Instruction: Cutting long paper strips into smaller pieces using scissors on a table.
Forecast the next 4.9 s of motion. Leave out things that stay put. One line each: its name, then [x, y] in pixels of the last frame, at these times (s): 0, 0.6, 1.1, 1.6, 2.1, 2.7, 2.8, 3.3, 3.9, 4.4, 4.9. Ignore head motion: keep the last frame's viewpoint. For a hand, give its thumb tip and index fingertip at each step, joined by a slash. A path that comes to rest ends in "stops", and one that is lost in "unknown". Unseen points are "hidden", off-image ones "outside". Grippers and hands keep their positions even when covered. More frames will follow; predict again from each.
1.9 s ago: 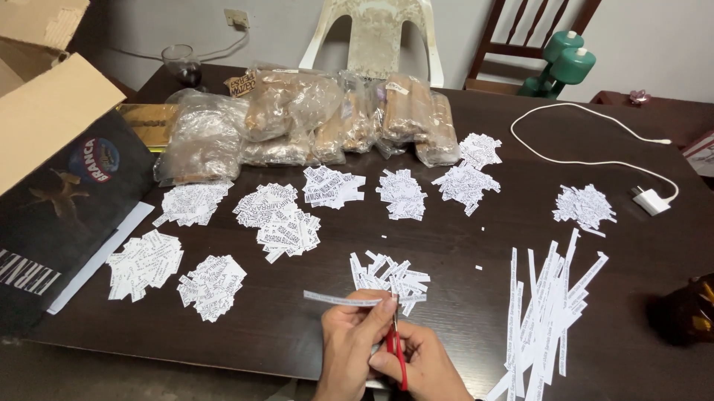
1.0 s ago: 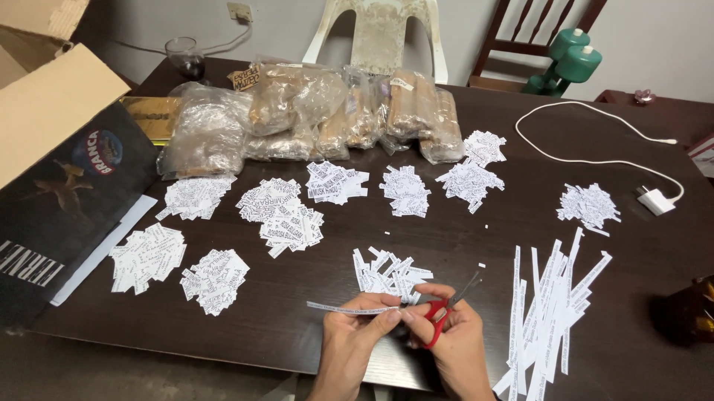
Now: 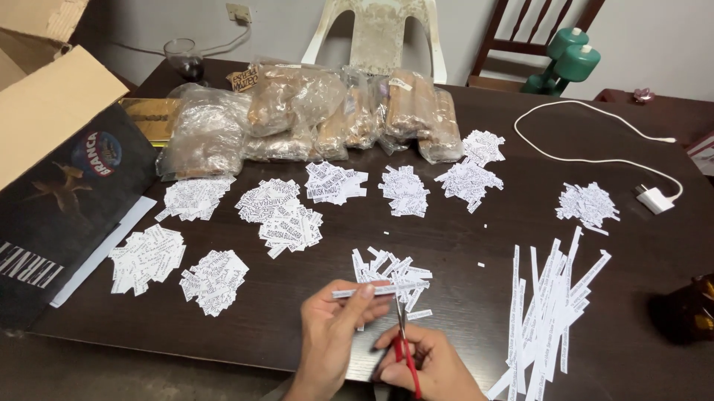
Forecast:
red-handled scissors: [404, 342] [407, 335] [462, 309] [399, 336] [429, 341] [603, 386] [587, 382] [574, 341] [482, 333] [462, 311] [480, 312]
printed paper strip: [379, 290] [373, 298] [391, 303] [391, 297] hidden hidden hidden hidden hidden hidden hidden
printed paper strip: hidden hidden hidden hidden hidden hidden hidden [480, 329] [406, 316] [371, 299] [352, 315]
printed paper strip: hidden hidden hidden hidden hidden hidden hidden [480, 329] [406, 316] [369, 296] [373, 300]
left hand: [372, 288]/[377, 288] [378, 294]/[380, 305] [378, 300]/[386, 303] [382, 294]/[384, 306] [391, 293]/[361, 328] outside/[501, 376] [494, 389]/[492, 389] [458, 327]/[456, 330] [366, 303]/[372, 315] [407, 341]/[408, 310] [397, 306]/[402, 316]
right hand: [378, 372]/[377, 351] [380, 350]/[382, 353] [422, 304]/[430, 292] [374, 361]/[373, 350] [416, 348]/[401, 355] [595, 375]/[559, 363] [564, 377]/[526, 372] [541, 333]/[521, 326] [437, 338]/[442, 341] [416, 322]/[424, 324] [437, 307]/[440, 308]

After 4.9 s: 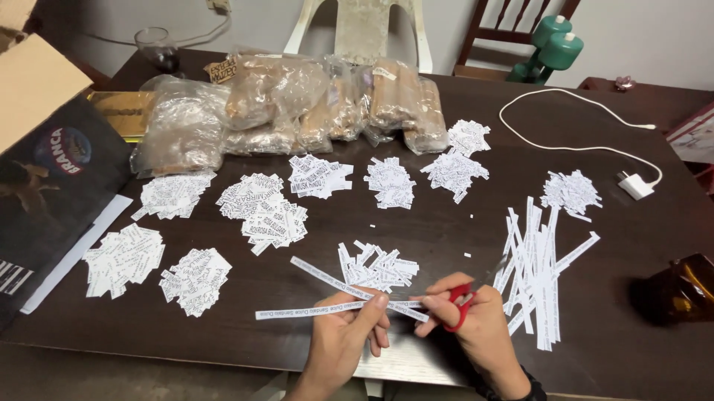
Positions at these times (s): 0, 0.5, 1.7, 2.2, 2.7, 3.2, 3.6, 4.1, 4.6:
red-handled scissors: [466, 301] [465, 332] [475, 334] [481, 355] [481, 327] [460, 328] [486, 316] [460, 354] [396, 350]
printed paper strip: [338, 309] [348, 305] [342, 340] [349, 341] [355, 365] [363, 366] [328, 347] [333, 313] [340, 313]
printed paper strip: [359, 293] [370, 299] [359, 333] [385, 360] [381, 369] [382, 365] [385, 341] [533, 305] [533, 305]
left hand: [384, 298]/[388, 307] [384, 299]/[385, 315] [386, 321]/[383, 327] [413, 360]/[411, 317] [404, 339]/[402, 347] [413, 349]/[406, 356] [376, 320]/[373, 331] [372, 296]/[381, 306] [383, 304]/[390, 311]
right hand: [424, 297]/[427, 298] [410, 357]/[435, 291] [427, 327]/[443, 308] [427, 347]/[444, 324] [432, 328]/[449, 300] [420, 333]/[432, 305] [439, 312]/[462, 293] [430, 372]/[426, 350] [370, 378]/[366, 363]

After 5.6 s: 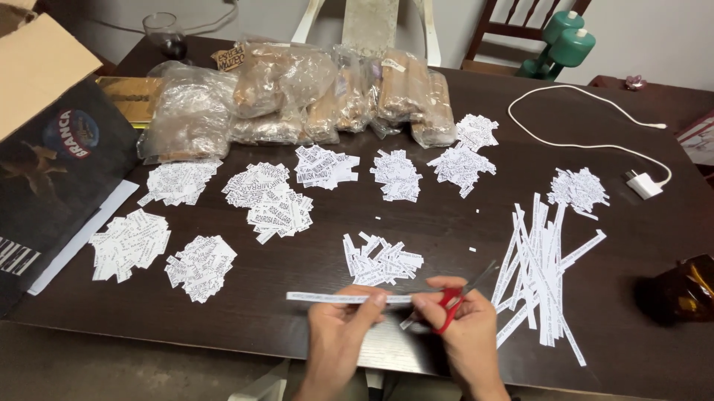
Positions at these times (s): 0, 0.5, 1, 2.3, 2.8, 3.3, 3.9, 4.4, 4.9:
red-handled scissors: [457, 301] [400, 333] [402, 330] [399, 331] [439, 308] [440, 308] [397, 331] [428, 325] [591, 355]
printed paper strip: [351, 299] [363, 285] [365, 289] [377, 287] [364, 293] [369, 284] [388, 287] [382, 298] hidden
left hand: [381, 296]/[387, 296] [375, 282]/[383, 289] [376, 285]/[379, 296] [379, 286]/[385, 293] [379, 291]/[385, 293] [360, 283]/[365, 283] [378, 287]/[382, 294] [375, 284]/[371, 313] [444, 363]/[419, 306]
right hand: [418, 301]/[428, 283] [376, 354]/[372, 337] [375, 344]/[374, 339] [372, 349]/[368, 337] [402, 307]/[402, 298] [412, 305]/[406, 301] [369, 347]/[367, 340] [414, 324]/[398, 332] [602, 366]/[542, 340]

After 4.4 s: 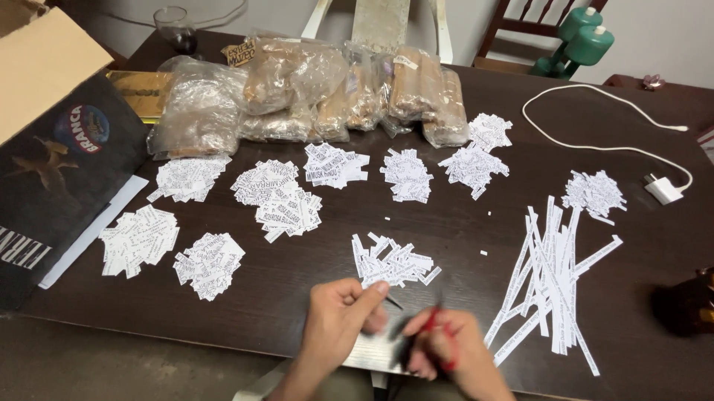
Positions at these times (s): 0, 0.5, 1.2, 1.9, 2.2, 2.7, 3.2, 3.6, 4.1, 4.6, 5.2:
red-handled scissors: [437, 329] [606, 365] [512, 384] [503, 329] [476, 317] [404, 334] [402, 327] [401, 335] [399, 331] [445, 307] [437, 317]
printed paper strip: hidden [531, 324] [506, 335] [373, 283] [366, 311] [333, 282] [346, 296] [346, 285] [352, 290] [332, 294] [332, 279]
left hand: [385, 286]/[380, 315] [453, 368]/[428, 309] [495, 362]/[506, 379] [335, 321]/[333, 291] [404, 302]/[411, 322] [377, 273]/[382, 279] [379, 289]/[401, 292] [375, 281]/[384, 291] [386, 287]/[394, 299] [387, 297]/[393, 286] [352, 276]/[364, 277]
right hand: [422, 328]/[406, 335] [618, 377]/[555, 348] [497, 372]/[488, 348] [449, 326]/[457, 329] [420, 316]/[432, 321] [388, 367]/[378, 352] [381, 346]/[375, 339] [377, 358]/[374, 347] [376, 353]/[370, 346] [401, 304]/[407, 294] [411, 316]/[406, 308]

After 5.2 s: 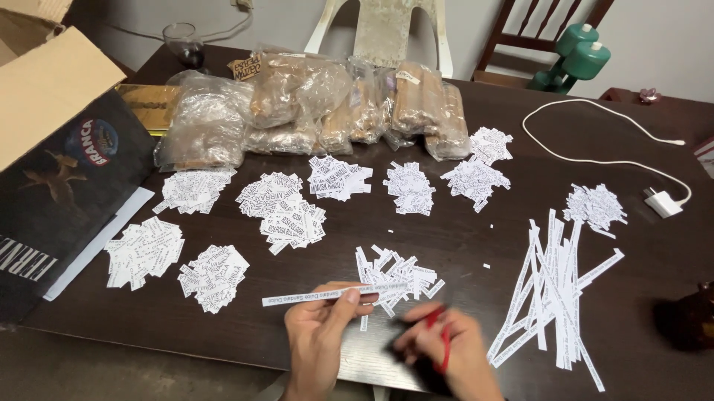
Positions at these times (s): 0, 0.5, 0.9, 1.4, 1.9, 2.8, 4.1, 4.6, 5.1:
red-handled scissors: [440, 332] [402, 344] [421, 331] [463, 313] [402, 344] [461, 313] [572, 395] [537, 400] outside
printed paper strip: [335, 294] [365, 302] [345, 304] [361, 303] [382, 303] [383, 305] hidden hidden hidden
printed paper strip: hidden hidden hidden hidden hidden hidden [515, 315] [505, 354] [480, 378]
left hand: [355, 291]/[367, 292] [385, 302]/[394, 309] [380, 303]/[389, 305] [359, 303]/[372, 299] [384, 302]/[393, 311] [370, 307]/[381, 302] outside/[432, 371] [478, 391]/outside [465, 376]/[473, 381]
right hand: [414, 331]/[408, 322] [376, 361]/[370, 349] [392, 334]/[390, 329] [423, 313]/[425, 304] [373, 361]/[371, 354] [423, 308]/[427, 299] outside/[520, 383] outside/[498, 343] [481, 390]/[484, 386]

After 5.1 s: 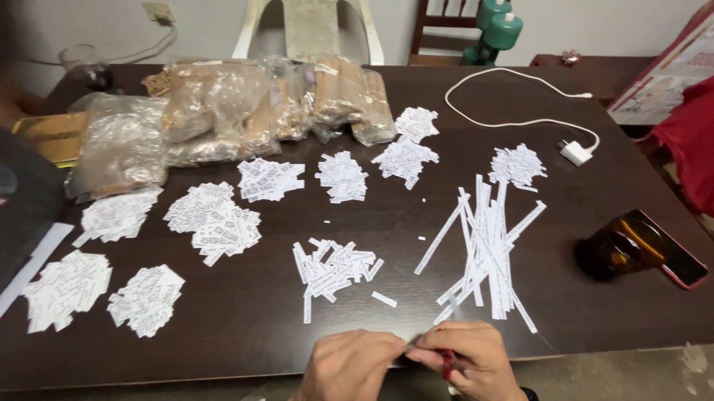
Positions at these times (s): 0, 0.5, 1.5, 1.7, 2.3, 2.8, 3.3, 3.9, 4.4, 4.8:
red-handled scissors: [448, 362] [420, 350] [453, 306] [395, 332] [387, 332] [393, 337] [366, 339] [395, 300] [396, 299] [358, 320]
printed paper strip: [408, 345] [379, 340] [285, 314] [281, 304] [293, 309] [298, 306] [305, 312] [289, 318] [284, 290] [308, 286]
left hand: [390, 346]/[400, 349] [376, 337]/[381, 342] [321, 294]/[331, 306] [315, 284]/[324, 289] [333, 293]/[331, 304] [337, 289]/[341, 295] [344, 296]/[347, 303] [340, 297]/[345, 302] [303, 282]/[314, 281] [326, 281]/[333, 286]
right hand: [415, 356]/[420, 352] [386, 348]/[389, 346] [410, 301]/[417, 294] [386, 359]/[358, 347] [365, 353]/[359, 343] [376, 361]/[365, 352] [341, 370]/[344, 359] [355, 310]/[361, 301] [368, 304]/[366, 296] [335, 341]/[331, 333]

